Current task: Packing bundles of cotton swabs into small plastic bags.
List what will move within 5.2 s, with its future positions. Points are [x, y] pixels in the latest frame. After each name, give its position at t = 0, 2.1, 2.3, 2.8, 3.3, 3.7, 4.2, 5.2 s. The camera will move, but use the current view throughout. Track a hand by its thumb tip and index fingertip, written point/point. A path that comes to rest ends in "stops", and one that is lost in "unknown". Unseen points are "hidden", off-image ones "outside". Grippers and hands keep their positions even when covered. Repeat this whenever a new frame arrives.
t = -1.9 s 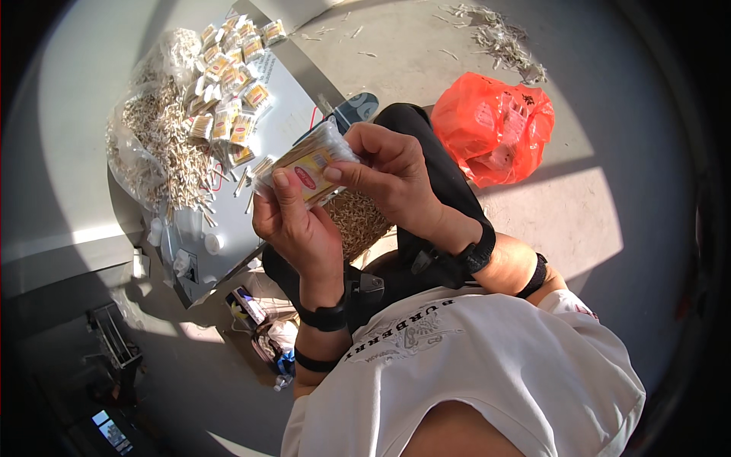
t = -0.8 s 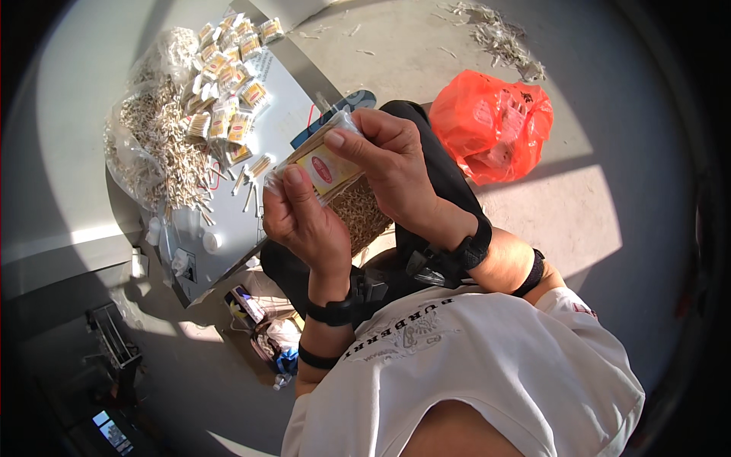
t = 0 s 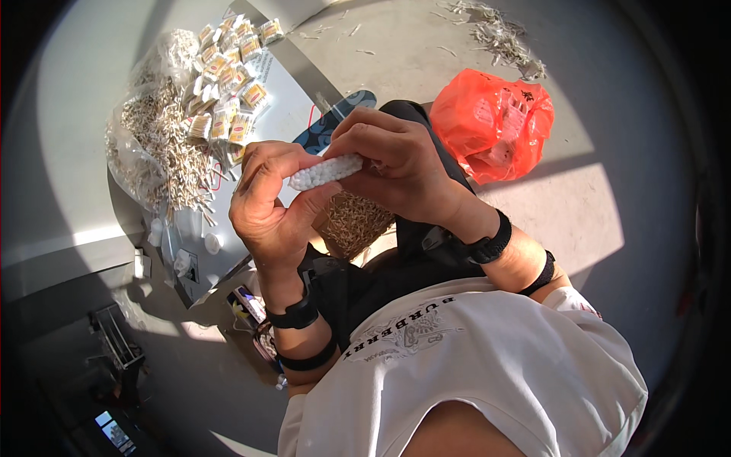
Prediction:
small clear bag of cotton swabs with yellow label: [327, 173] [334, 179] [335, 181] [330, 175] [337, 171] [347, 168] [347, 169] [339, 165]
left hand: [345, 184]/[314, 157] [324, 186]/[318, 169] [320, 187]/[320, 169] [308, 187]/[314, 163] [324, 187]/[319, 157] [353, 194]/[342, 164] [353, 187]/[344, 163] [340, 184]/[330, 159]
right hand: [343, 181]/[337, 158] [357, 185]/[346, 165] [359, 184]/[346, 166] [357, 183]/[343, 164] [352, 184]/[344, 156] [342, 178]/[336, 146] [332, 191]/[335, 162] [355, 181]/[353, 150]

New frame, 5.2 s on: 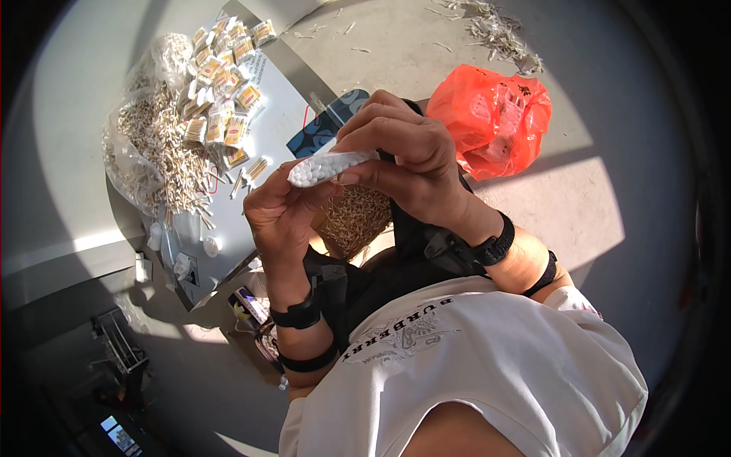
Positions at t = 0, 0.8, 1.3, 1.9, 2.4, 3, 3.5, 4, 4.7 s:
small clear bag of cotton swabs with yellow label: [330, 167] [342, 163] [337, 160] [327, 174] [322, 174] [334, 171] [347, 168] stops
left hand: [332, 185]/[321, 161] [341, 182]/[332, 158] [338, 179]/[328, 156] [333, 181]/[317, 150] [330, 180]/[317, 150] [340, 179]/[328, 149] [346, 180]/[334, 148] [344, 180]/[337, 151] [344, 178]/[330, 147]
right hand: [346, 182]/[343, 151] [330, 184]/[328, 152] [338, 182]/[346, 146] [346, 197]/[333, 160] [343, 183]/[329, 155] [349, 171]/[340, 146] [340, 180]/[331, 149] [332, 192]/[330, 148] [335, 190]/[328, 144]

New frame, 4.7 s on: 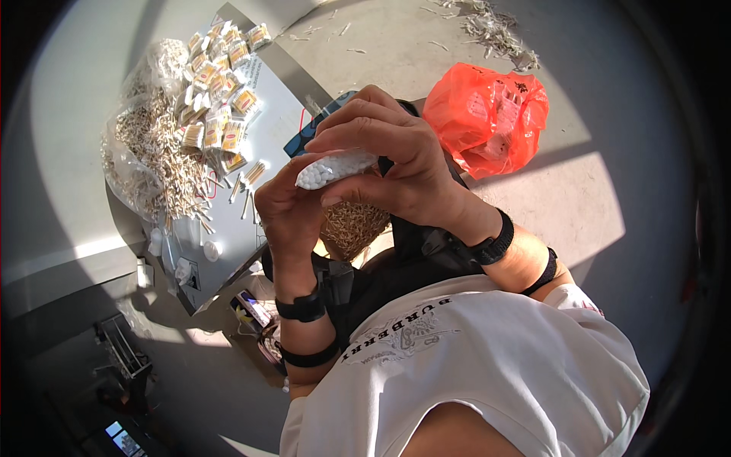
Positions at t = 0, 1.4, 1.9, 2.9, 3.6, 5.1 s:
small clear bag of cotton swabs with yellow label: [336, 169] [330, 169] [336, 172] [340, 181] [343, 187] [333, 186]
left hand: [339, 181]/[324, 151] [333, 182]/[320, 153] [335, 181]/[322, 149] [352, 195]/[327, 172] [370, 192]/[340, 166] [354, 196]/[321, 170]
right hand: [329, 195]/[320, 149] [340, 194]/[332, 157] [342, 187]/[333, 163] [360, 192]/[349, 167] [358, 195]/[342, 170] [335, 201]/[318, 176]

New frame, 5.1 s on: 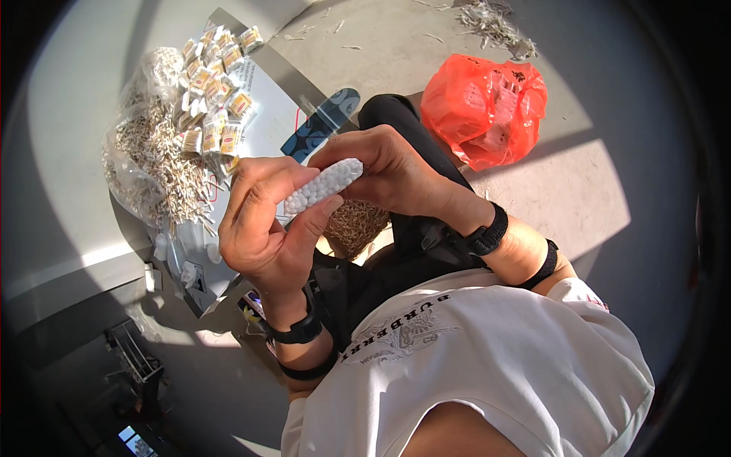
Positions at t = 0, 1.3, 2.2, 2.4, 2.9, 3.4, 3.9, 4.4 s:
small clear bag of cotton swabs with yellow label: [323, 186] [331, 162] [328, 159] [325, 159] [326, 162] [330, 169] [328, 162] [327, 152]
left hand: [343, 196]/[307, 172] [327, 169]/[316, 156] [331, 168]/[311, 159] [326, 170]/[305, 157] [346, 175]/[324, 158] [359, 173]/[333, 155] [316, 158]/[305, 154] [311, 152]/[311, 144]
right hand: [327, 201]/[309, 176] [354, 139]/[344, 115] [334, 197]/[326, 179] [333, 198]/[326, 186] [334, 196]/[328, 190] [333, 201]/[326, 191] [333, 191]/[327, 175] [326, 141]/[326, 139]

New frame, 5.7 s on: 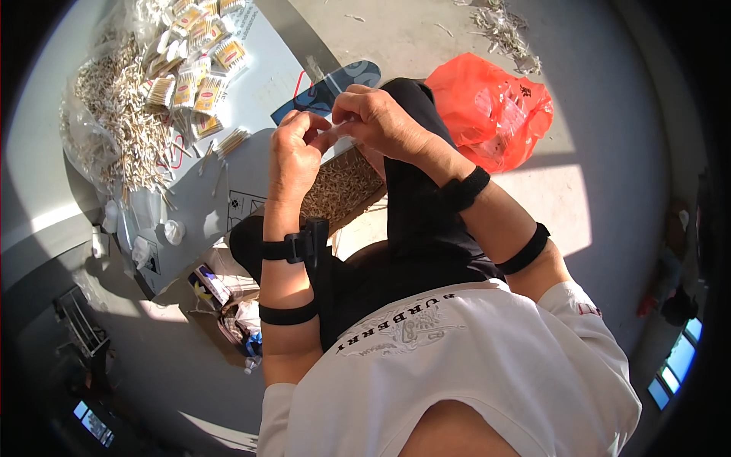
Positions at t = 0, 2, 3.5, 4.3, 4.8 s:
small clear bag of cotton swabs with yellow label: [337, 137] [314, 116] [303, 131] [301, 133] [309, 131]
left hand: [336, 135]/[327, 126] [278, 126]/[282, 126] [282, 133]/[293, 121] stops
right hand: [339, 131]/[343, 121] [336, 136]/[330, 113] [324, 171]/[341, 138] [327, 166]/[349, 141] [328, 152]/[348, 127]

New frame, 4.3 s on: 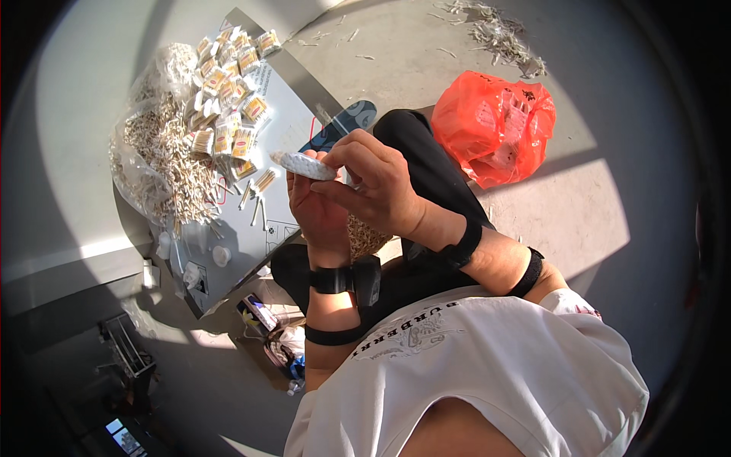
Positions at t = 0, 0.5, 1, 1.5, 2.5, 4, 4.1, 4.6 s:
small clear bag of cotton swabs with yellow label: [306, 167] [313, 164] [316, 156] [345, 173] [345, 171] [344, 169] [346, 168] [343, 174]
left hand: [298, 167]/[305, 158] [300, 166]/[305, 155] [299, 158]/[304, 151] [332, 169]/[331, 166] [337, 174]/[335, 166] [338, 163]/[333, 164] [338, 162]/[333, 163] [332, 163]/[328, 164]
right hand: [321, 188]/[332, 167] [319, 177]/[328, 157] [327, 172]/[332, 140] [350, 163]/[349, 158] [351, 163]/[352, 157] [348, 162]/[352, 156] [348, 162]/[352, 154] [344, 163]/[347, 152]

